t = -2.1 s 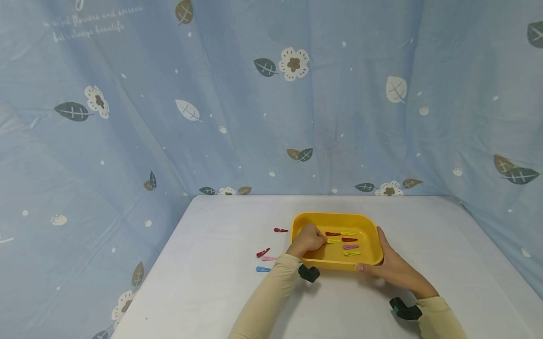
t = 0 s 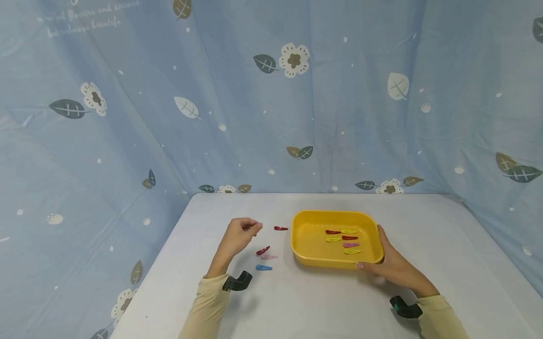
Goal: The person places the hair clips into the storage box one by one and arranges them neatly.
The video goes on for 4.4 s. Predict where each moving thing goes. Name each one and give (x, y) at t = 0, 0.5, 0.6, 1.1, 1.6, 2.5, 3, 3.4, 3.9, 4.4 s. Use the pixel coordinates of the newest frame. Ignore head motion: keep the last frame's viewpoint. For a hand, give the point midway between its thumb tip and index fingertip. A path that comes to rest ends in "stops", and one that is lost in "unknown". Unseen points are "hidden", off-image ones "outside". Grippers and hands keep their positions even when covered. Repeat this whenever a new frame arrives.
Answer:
red hair clip: (263, 250) (263, 250) (263, 250) (263, 250) (263, 250) (264, 251) (263, 249) (264, 243) (269, 238) (277, 233)
left hand: (259, 229) (252, 239) (251, 241) (251, 251) (253, 257) (254, 258) (253, 254) (254, 249) (260, 243) (269, 236)

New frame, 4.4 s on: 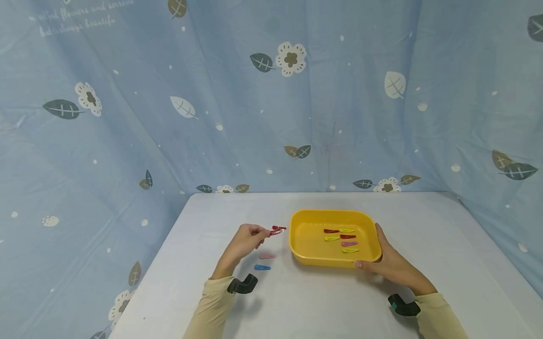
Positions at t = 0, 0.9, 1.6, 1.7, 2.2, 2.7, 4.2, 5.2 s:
red hair clip: (275, 233) (293, 228) (309, 226) (312, 226) (320, 229) (328, 231) (333, 242) (333, 244)
left hand: (267, 236) (284, 232) (300, 230) (303, 231) (312, 234) (320, 235) (325, 245) (324, 248)

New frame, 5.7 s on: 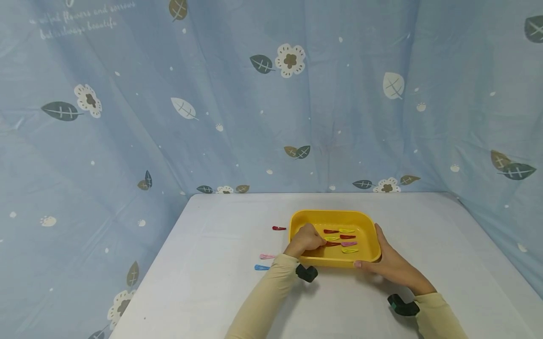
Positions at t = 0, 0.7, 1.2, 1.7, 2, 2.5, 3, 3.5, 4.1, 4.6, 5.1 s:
left hand: (323, 248) (322, 235) (297, 215) (268, 220) (259, 227) (254, 235) (253, 244) (253, 251) (257, 259) stops

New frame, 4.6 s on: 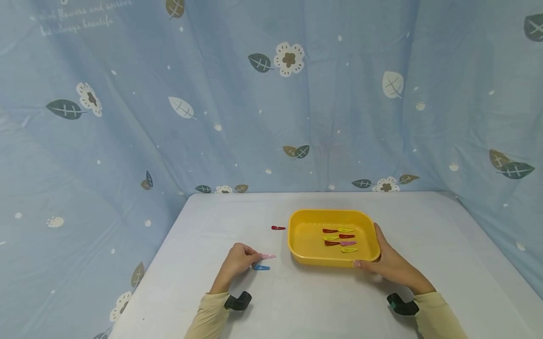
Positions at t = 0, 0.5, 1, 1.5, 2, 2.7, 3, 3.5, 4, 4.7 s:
light pink hair clip: (267, 256) (267, 256) (266, 253) (270, 248) (274, 244) (285, 240) (291, 238) (299, 234) (309, 230) (324, 229)
left hand: (258, 261) (260, 260) (257, 255) (260, 251) (263, 247) (274, 243) (278, 242) (287, 237) (297, 232) (314, 230)

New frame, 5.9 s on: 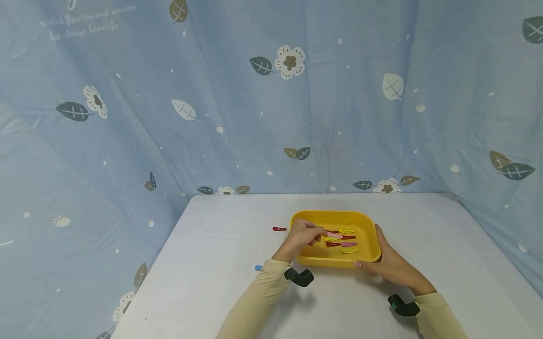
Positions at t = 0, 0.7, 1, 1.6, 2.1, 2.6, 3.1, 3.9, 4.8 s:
light pink hair clip: (334, 235) (337, 244) (336, 245) (334, 249) stops
left hand: (325, 237) (327, 244) (328, 247) (329, 247) (329, 251) (328, 253) (327, 254) (323, 254) (318, 230)

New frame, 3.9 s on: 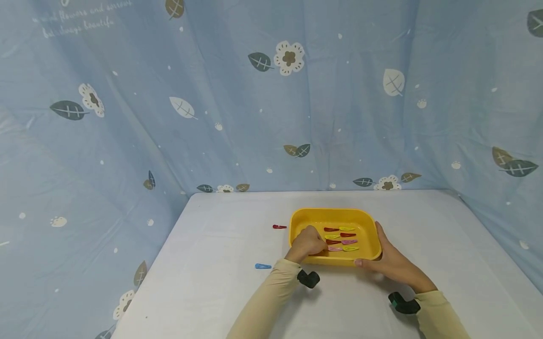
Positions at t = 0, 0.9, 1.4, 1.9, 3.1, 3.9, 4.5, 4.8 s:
left hand: (324, 253) (318, 228) (290, 210) (267, 201) (264, 218) (270, 225) (273, 228) (273, 229)

